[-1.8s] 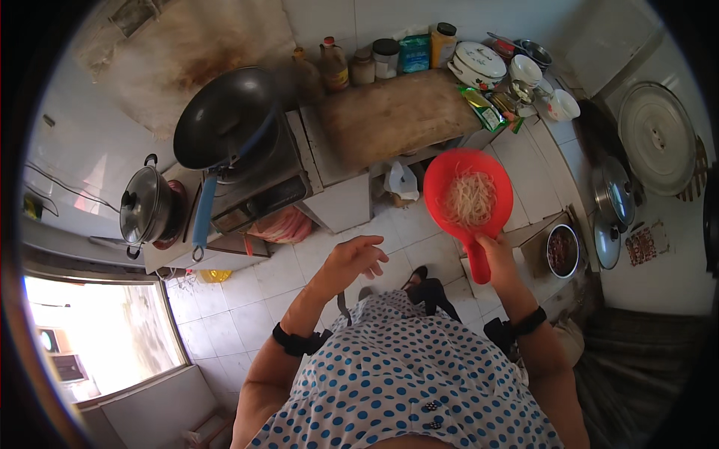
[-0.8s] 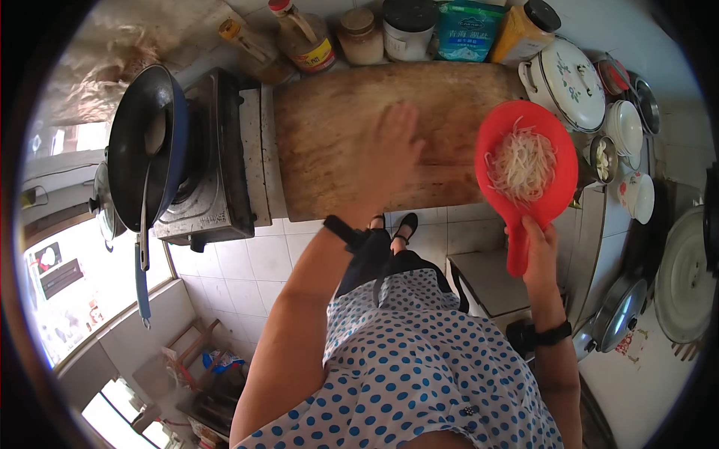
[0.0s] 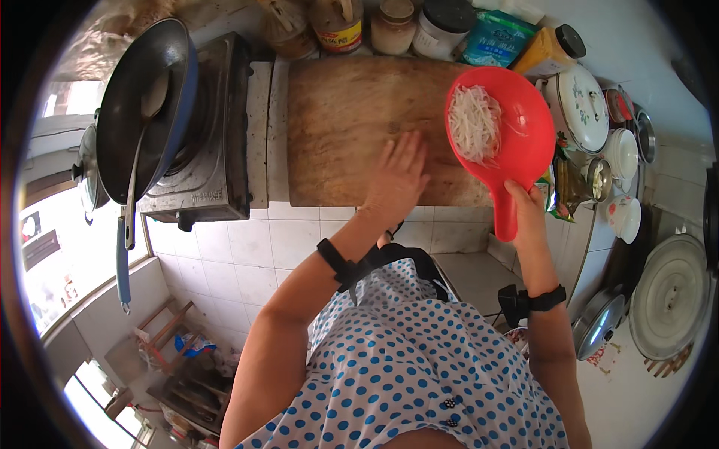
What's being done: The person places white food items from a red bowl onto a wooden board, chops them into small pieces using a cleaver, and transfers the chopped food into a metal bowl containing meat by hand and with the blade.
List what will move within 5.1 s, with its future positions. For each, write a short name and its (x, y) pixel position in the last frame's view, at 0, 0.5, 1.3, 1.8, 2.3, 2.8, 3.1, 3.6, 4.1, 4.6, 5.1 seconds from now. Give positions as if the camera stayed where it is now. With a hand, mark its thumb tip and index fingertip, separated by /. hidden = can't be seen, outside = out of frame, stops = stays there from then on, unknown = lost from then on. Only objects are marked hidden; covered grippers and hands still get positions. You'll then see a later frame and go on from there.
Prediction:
red plastic ladle bowl with handle: (502, 132) (510, 138) (475, 110) (486, 96) (479, 112) (489, 98) (468, 100) (521, 99) (493, 119) (466, 114) (510, 115)
pile of white noodles: (474, 123) (485, 130) (436, 119) (420, 110) stops
left hand: (427, 177)/(422, 143) (308, 121)/(278, 106) (371, 141)/(356, 113) (373, 139)/(357, 112) (372, 141)/(354, 113) (382, 138)/(374, 112) (444, 132)/(455, 105) (400, 141)/(410, 124) (416, 160)/(440, 139) (483, 147)/(513, 109) (452, 137)/(473, 123)
right hand: (509, 178)/(505, 173) (516, 187)/(512, 179) (486, 170)/(497, 146) (510, 155)/(521, 135) (514, 166)/(526, 140) (520, 157)/(528, 142) (503, 169)/(512, 148) (533, 160)/(542, 148) (509, 179)/(520, 165) (482, 199)/(489, 188) (525, 179)/(533, 169)

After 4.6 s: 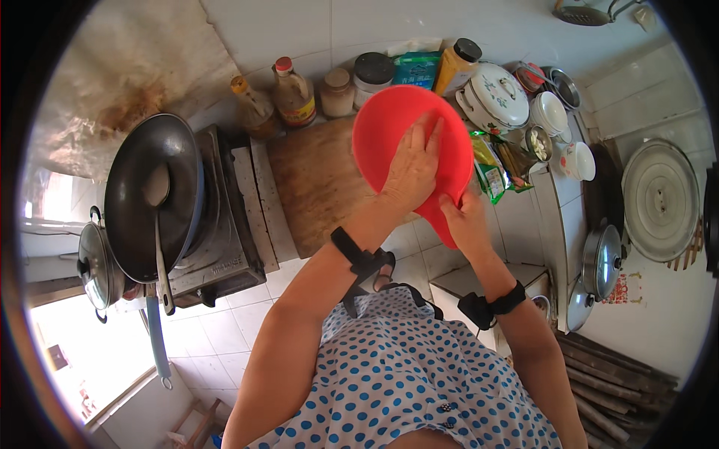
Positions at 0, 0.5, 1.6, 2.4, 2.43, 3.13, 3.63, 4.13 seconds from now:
red plastic ladle bowl with handle: (409, 140) (439, 128) (527, 304) outside outside outside outside hidden
left hand: (429, 157)/(437, 122) (405, 161)/(416, 145) (411, 276)/(414, 269) outside outside outside outside outside
right hand: (443, 194)/(445, 185) (467, 167)/(471, 158) (511, 350)/(503, 337) outside outside outside outside outside

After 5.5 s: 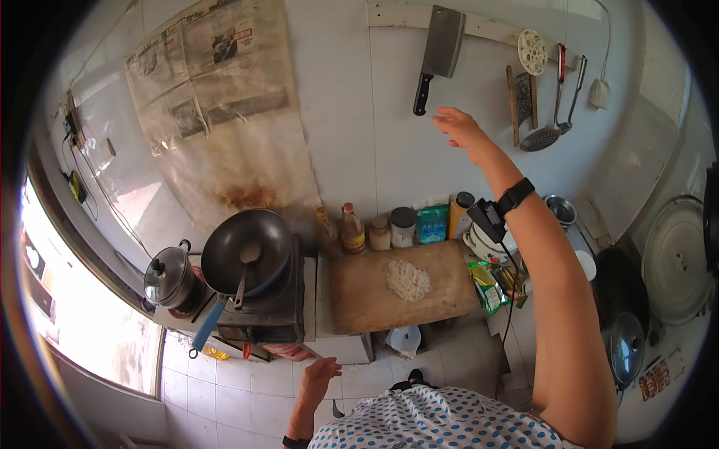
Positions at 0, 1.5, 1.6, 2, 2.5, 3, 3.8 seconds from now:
steel cleaver with black handle: (442, 51) (401, 256) (401, 256) (401, 224) (399, 233) (408, 262) (411, 266)
left hand: (332, 366)/(336, 362) (349, 292)/(355, 286) (350, 291)/(356, 284) (382, 320)/(385, 316) (381, 309)/(385, 302) (386, 281)/(386, 274) (386, 286)/(388, 281)
right hand: (431, 119)/(437, 113) (425, 279)/(435, 268) (421, 280)/(430, 268) (415, 261)/(420, 244) (425, 249)/(430, 240) (430, 272)/(434, 266) (432, 282)/(438, 278)

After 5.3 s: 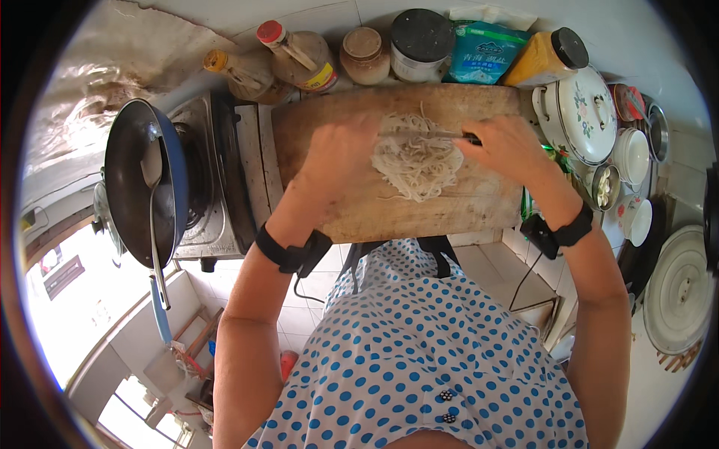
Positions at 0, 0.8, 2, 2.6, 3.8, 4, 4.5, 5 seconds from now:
steel cleaver with black handle: (420, 135) (425, 125) (424, 147) (424, 131) (425, 160) (411, 158) (400, 153) (408, 164)
left hand: (373, 144)/(367, 137) (382, 128)/(374, 121) (382, 150)/(379, 143) (383, 146)/(377, 139) (378, 165)/(375, 160) (367, 170)/(362, 164) (361, 164)/(357, 158) (366, 175)/(362, 167)
right hand: (458, 145)/(472, 135) (458, 134)/(472, 127) (464, 160)/(475, 151) (462, 137)/(474, 127) (458, 167)/(469, 158) (452, 169)/(464, 156) (441, 165)/(456, 154) (447, 181)/(460, 167)

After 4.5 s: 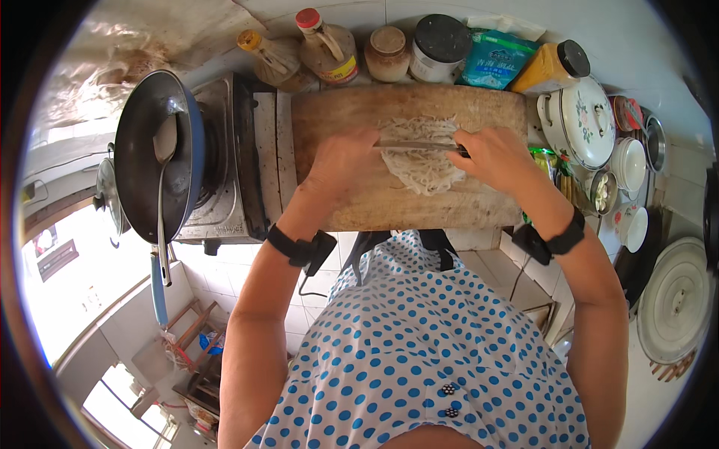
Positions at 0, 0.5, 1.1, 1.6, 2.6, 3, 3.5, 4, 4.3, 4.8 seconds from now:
steel cleaver with black handle: (417, 145) (424, 155) (433, 158) (432, 178) (434, 158) (443, 176) (437, 189) (432, 179) (433, 194) (470, 159)
left hand: (379, 152)/(376, 146) (382, 163)/(380, 155) (389, 168)/(386, 163) (390, 178)/(386, 172) (388, 167)/(384, 163) (400, 179)/(397, 171) (393, 191)/(391, 187) (394, 185)/(386, 177) (394, 197)/(384, 192) (429, 144)/(432, 137)
right hand: (455, 158)/(469, 150) (460, 173)/(472, 162) (464, 169)/(473, 159) (463, 191)/(476, 183) (464, 160)/(475, 152) (470, 185)/(483, 180) (466, 200)/(477, 193) (463, 180)/(474, 173) (463, 201)/(474, 195) (489, 189)/(502, 185)

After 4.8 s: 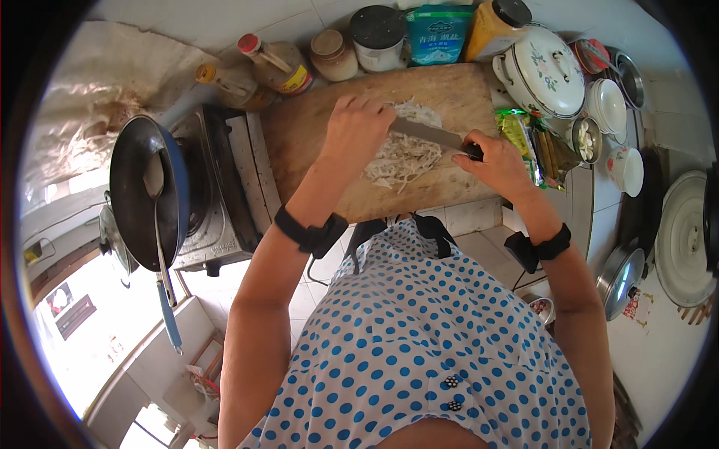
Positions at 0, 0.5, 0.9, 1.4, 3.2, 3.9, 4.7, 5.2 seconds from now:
steel cleaver with black handle: (428, 135) (434, 130) (400, 156) (397, 155) (392, 149) (382, 134) (382, 127) (386, 152)
left hand: (385, 130)/(385, 123) (396, 108)/(400, 100) (357, 145)/(355, 140) (356, 166)/(354, 161) (352, 163)/(347, 156) (337, 154)/(340, 141) (346, 137)/(338, 133) (349, 166)/(341, 161)
right hand: (456, 159)/(469, 153) (451, 156)/(463, 156) (429, 172)/(442, 167) (428, 160)/(439, 150) (422, 150)/(432, 141) (414, 137)/(425, 127) (412, 128)/(425, 120) (418, 154)/(433, 147)

